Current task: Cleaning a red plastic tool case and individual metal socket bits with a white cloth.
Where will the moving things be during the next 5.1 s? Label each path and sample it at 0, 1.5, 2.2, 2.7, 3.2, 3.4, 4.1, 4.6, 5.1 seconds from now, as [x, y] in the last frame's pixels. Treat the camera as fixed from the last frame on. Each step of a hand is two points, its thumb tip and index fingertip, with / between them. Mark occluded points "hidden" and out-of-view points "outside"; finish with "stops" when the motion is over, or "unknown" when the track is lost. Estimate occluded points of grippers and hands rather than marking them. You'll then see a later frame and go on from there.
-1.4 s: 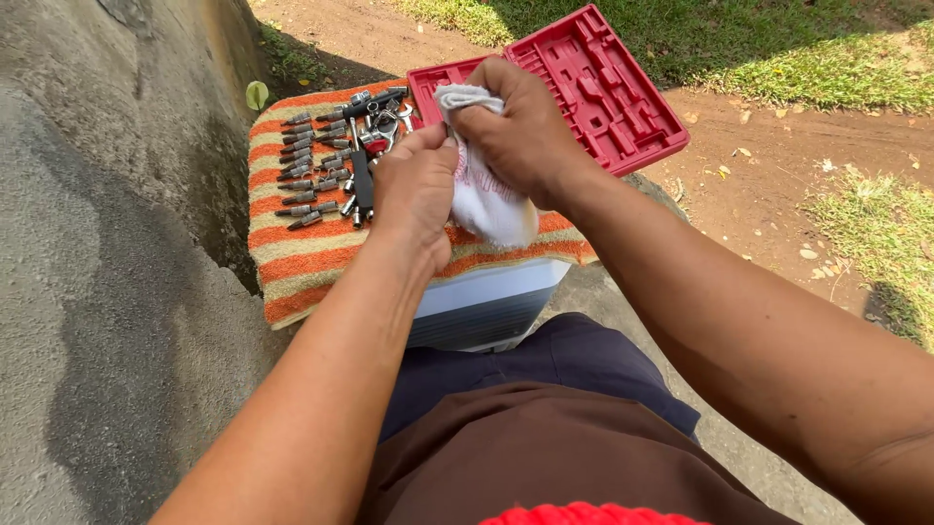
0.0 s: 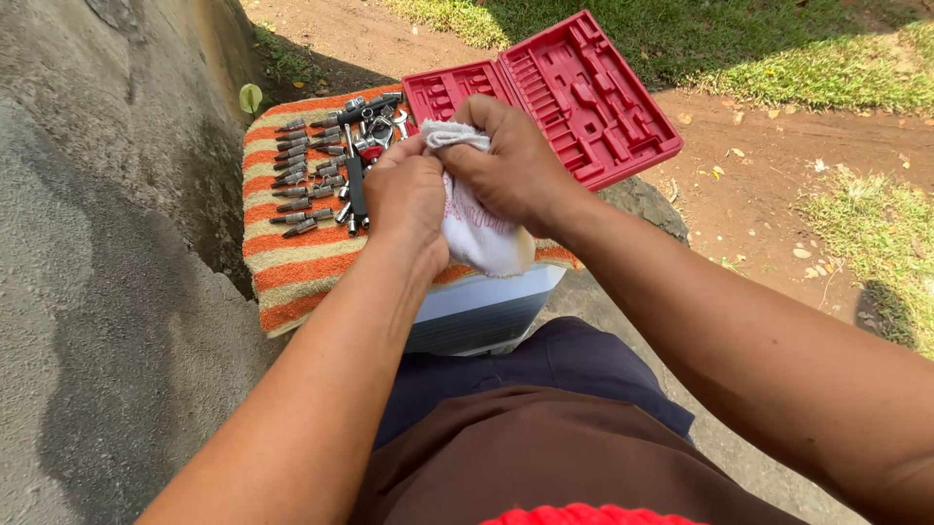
white cloth with red print: [479, 216] [486, 220] [505, 204] [474, 209] [480, 207] [483, 210] [485, 199] [487, 226] [558, 201]
left hand: [445, 147]/[446, 124] [448, 165]/[459, 144] [460, 136]/[455, 114] [434, 136]/[425, 130] [436, 161]/[446, 151] [431, 161]/[439, 143] [444, 155]/[450, 137] [440, 152]/[453, 139] [461, 151]/[473, 145]
right hand: [437, 147]/[450, 146] [444, 163]/[435, 161] [467, 132]/[459, 138] [435, 115]/[423, 136] [439, 142]/[430, 141] [441, 152]/[430, 151] [444, 130]/[434, 123] [457, 153]/[442, 141] [517, 132]/[509, 143]

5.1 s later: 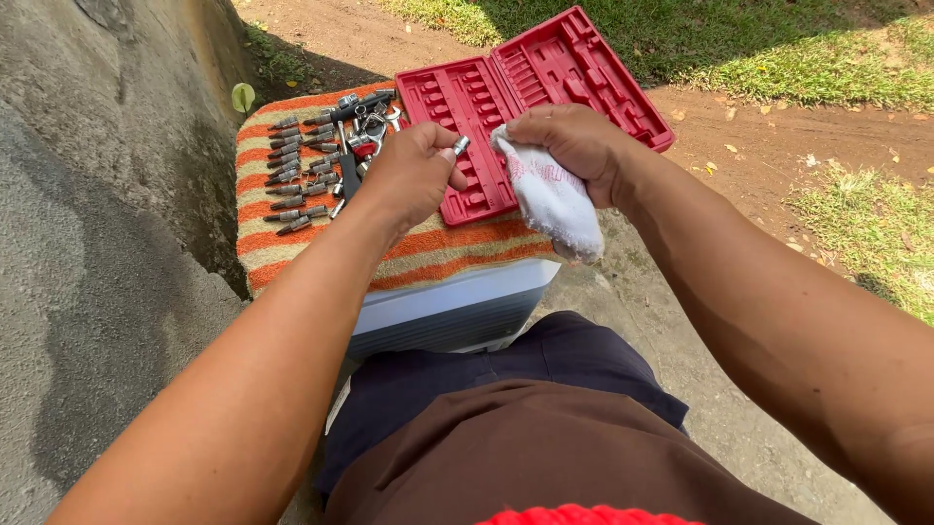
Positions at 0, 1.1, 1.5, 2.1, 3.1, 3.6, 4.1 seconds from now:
white cloth with red print: [552, 198] [567, 239] [560, 249] [557, 254] [551, 251] [536, 230] [517, 235]
metal socket bit: [458, 147] [477, 198] [471, 202] [469, 202] [482, 201] [472, 222] [472, 222]
left hand: [453, 150]/[466, 143] [462, 204]/[458, 199] [462, 202]/[458, 201] [453, 202]/[460, 201] [470, 202]/[467, 198] [461, 178]/[455, 176] [368, 192]/[370, 192]
right hand: [509, 130]/[501, 141] [498, 204]/[483, 195] [499, 212]/[480, 199] [492, 217]/[476, 206] [499, 215]/[487, 201] [484, 182]/[477, 180] [483, 193]/[461, 175]

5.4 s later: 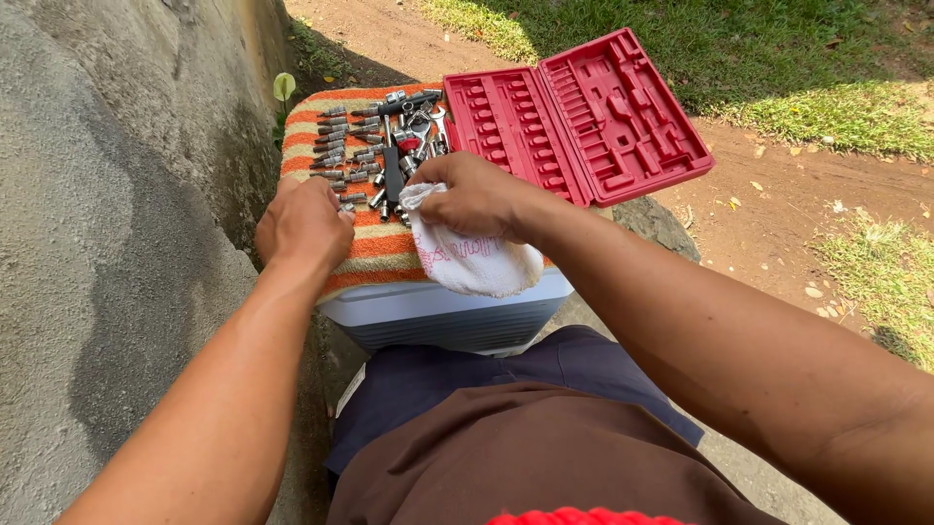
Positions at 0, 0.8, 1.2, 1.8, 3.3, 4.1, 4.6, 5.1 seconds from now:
white cloth with red print: [467, 251] [458, 215] [470, 204] [482, 201] [487, 190] [484, 194] [492, 188] [495, 178]
metal socket bit: [346, 209] [375, 157] hidden hidden hidden hidden hidden hidden
left hand: [353, 219]/[333, 211] [377, 161]/[376, 151] [448, 133]/[456, 117] [455, 134]/[459, 120] [444, 117]/[457, 113] [446, 114]/[448, 91] [442, 102]/[453, 89] [449, 107]/[466, 98]
right hand: [420, 212]/[405, 204] [423, 152]/[412, 152] [441, 130]/[431, 121] [450, 122]/[446, 121] [464, 108]/[459, 106] [452, 116]/[447, 113] [453, 104]/[448, 113] [465, 92]/[459, 99]

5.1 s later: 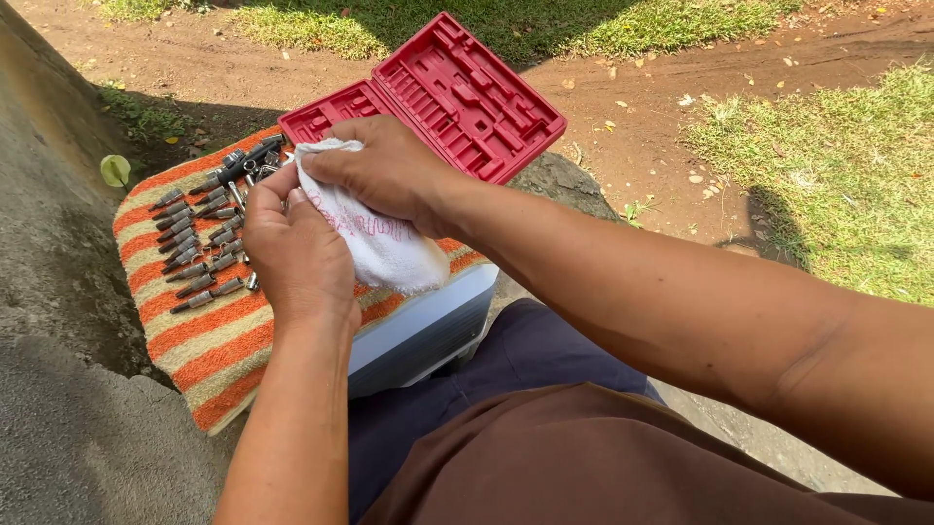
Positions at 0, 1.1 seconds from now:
white cloth with red print: [374, 233] [416, 234]
left hand: [292, 180]/[308, 163] [326, 195]/[339, 188]
right hand: [302, 161]/[303, 165] [338, 203]/[341, 186]

